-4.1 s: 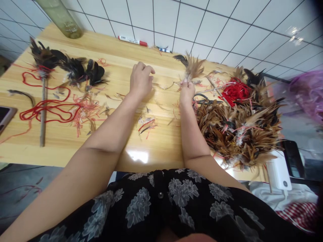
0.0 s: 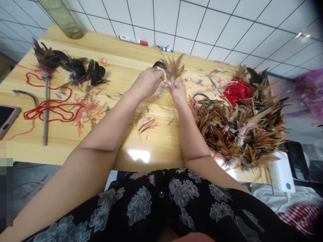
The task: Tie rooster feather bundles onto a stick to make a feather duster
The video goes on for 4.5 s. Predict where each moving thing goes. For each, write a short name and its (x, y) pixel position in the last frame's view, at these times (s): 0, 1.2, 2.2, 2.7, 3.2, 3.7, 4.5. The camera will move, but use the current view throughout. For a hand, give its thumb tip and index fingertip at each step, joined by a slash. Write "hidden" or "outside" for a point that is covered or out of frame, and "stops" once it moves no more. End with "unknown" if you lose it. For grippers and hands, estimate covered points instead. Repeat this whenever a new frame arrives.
brown feather bundle: (173, 71) (166, 71) (164, 72) (165, 70) (169, 69) (172, 69) (166, 65)
left hand: (159, 79)/(164, 82) (170, 83)/(163, 86) (168, 81)/(164, 79) (141, 60)/(142, 59) (103, 63)/(99, 65) (101, 42)/(92, 55) (153, 78)/(153, 79)

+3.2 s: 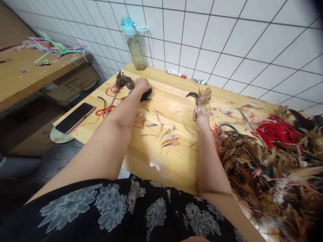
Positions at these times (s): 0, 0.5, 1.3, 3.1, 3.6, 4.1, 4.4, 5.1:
brown feather bundle: (201, 99) (203, 99) (199, 96) (194, 105) (174, 111) (201, 110) (193, 123) (204, 113)
left hand: (151, 87)/(148, 88) (155, 75)/(147, 82) (185, 104)/(185, 104) (187, 122)/(204, 119) unknown
right hand: (196, 108)/(196, 113) (197, 108)/(197, 112) (191, 105)/(190, 109) (196, 113)/(194, 112) (178, 115)/(177, 116) (197, 123)/(194, 125) (196, 129)/(192, 126) (191, 123)/(193, 126)

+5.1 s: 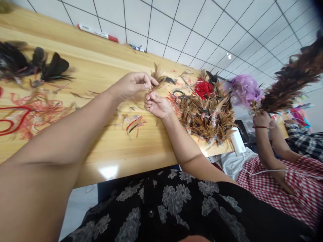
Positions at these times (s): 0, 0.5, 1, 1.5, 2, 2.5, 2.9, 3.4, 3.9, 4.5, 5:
brown feather bundle: (158, 78) (158, 78) (156, 79) (153, 77) (155, 80) (155, 79) (155, 78) (154, 78) (154, 80) (156, 81) (152, 80)
left hand: (154, 87)/(148, 88) (154, 88)/(154, 89) (149, 90)/(154, 92) (148, 90)/(151, 91) (152, 89)/(152, 91) (153, 87)/(149, 87) (146, 89)/(148, 86) (148, 88)/(152, 89) (153, 91)/(151, 90) (151, 87)/(151, 87) (149, 88)/(149, 88)
right hand: (148, 95)/(152, 96) (151, 94)/(154, 95) (149, 95)/(150, 94) (149, 94)/(150, 95) (146, 94)/(149, 95) (148, 94)/(151, 94) (148, 94)/(150, 94) (147, 93)/(151, 95) (147, 94)/(152, 94) (143, 94)/(149, 95) (145, 93)/(145, 94)

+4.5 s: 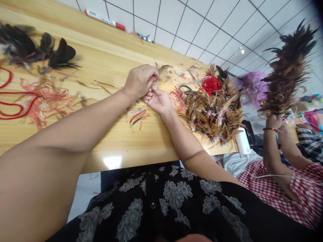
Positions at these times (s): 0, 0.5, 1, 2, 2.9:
brown feather bundle: (163, 73) (159, 72) (153, 79) (155, 81) (156, 84)
left hand: (157, 80)/(158, 80) (155, 80)/(155, 81) (157, 80)/(150, 78) (144, 76)/(143, 77) (152, 80)/(151, 81)
right hand: (149, 87)/(155, 88) (151, 86)/(151, 87) (155, 83)/(156, 80) (157, 90)/(154, 94) (159, 84)/(161, 88)

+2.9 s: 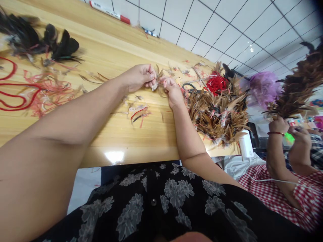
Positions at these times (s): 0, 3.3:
long red string: (18, 92) outside
left hand: (155, 76)/(154, 77) outside
right hand: (162, 81)/(164, 86) (154, 85)/(146, 77)

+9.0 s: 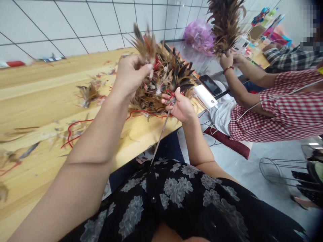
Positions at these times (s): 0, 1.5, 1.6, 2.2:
stick topped with dark feathers: (172, 102) (157, 78) (158, 79) (166, 90)
long red string: (78, 132) (75, 133) (74, 133) (72, 133)
brown feather bundle: (146, 52) (144, 67) (145, 65) (154, 73)
left hand: (152, 68)/(148, 72) (157, 86)/(156, 88) (158, 85)/(156, 86) (162, 95)/(154, 91)
right hand: (173, 78)/(169, 93) (154, 96)/(163, 80) (152, 94)/(159, 87) (162, 79)/(156, 96)

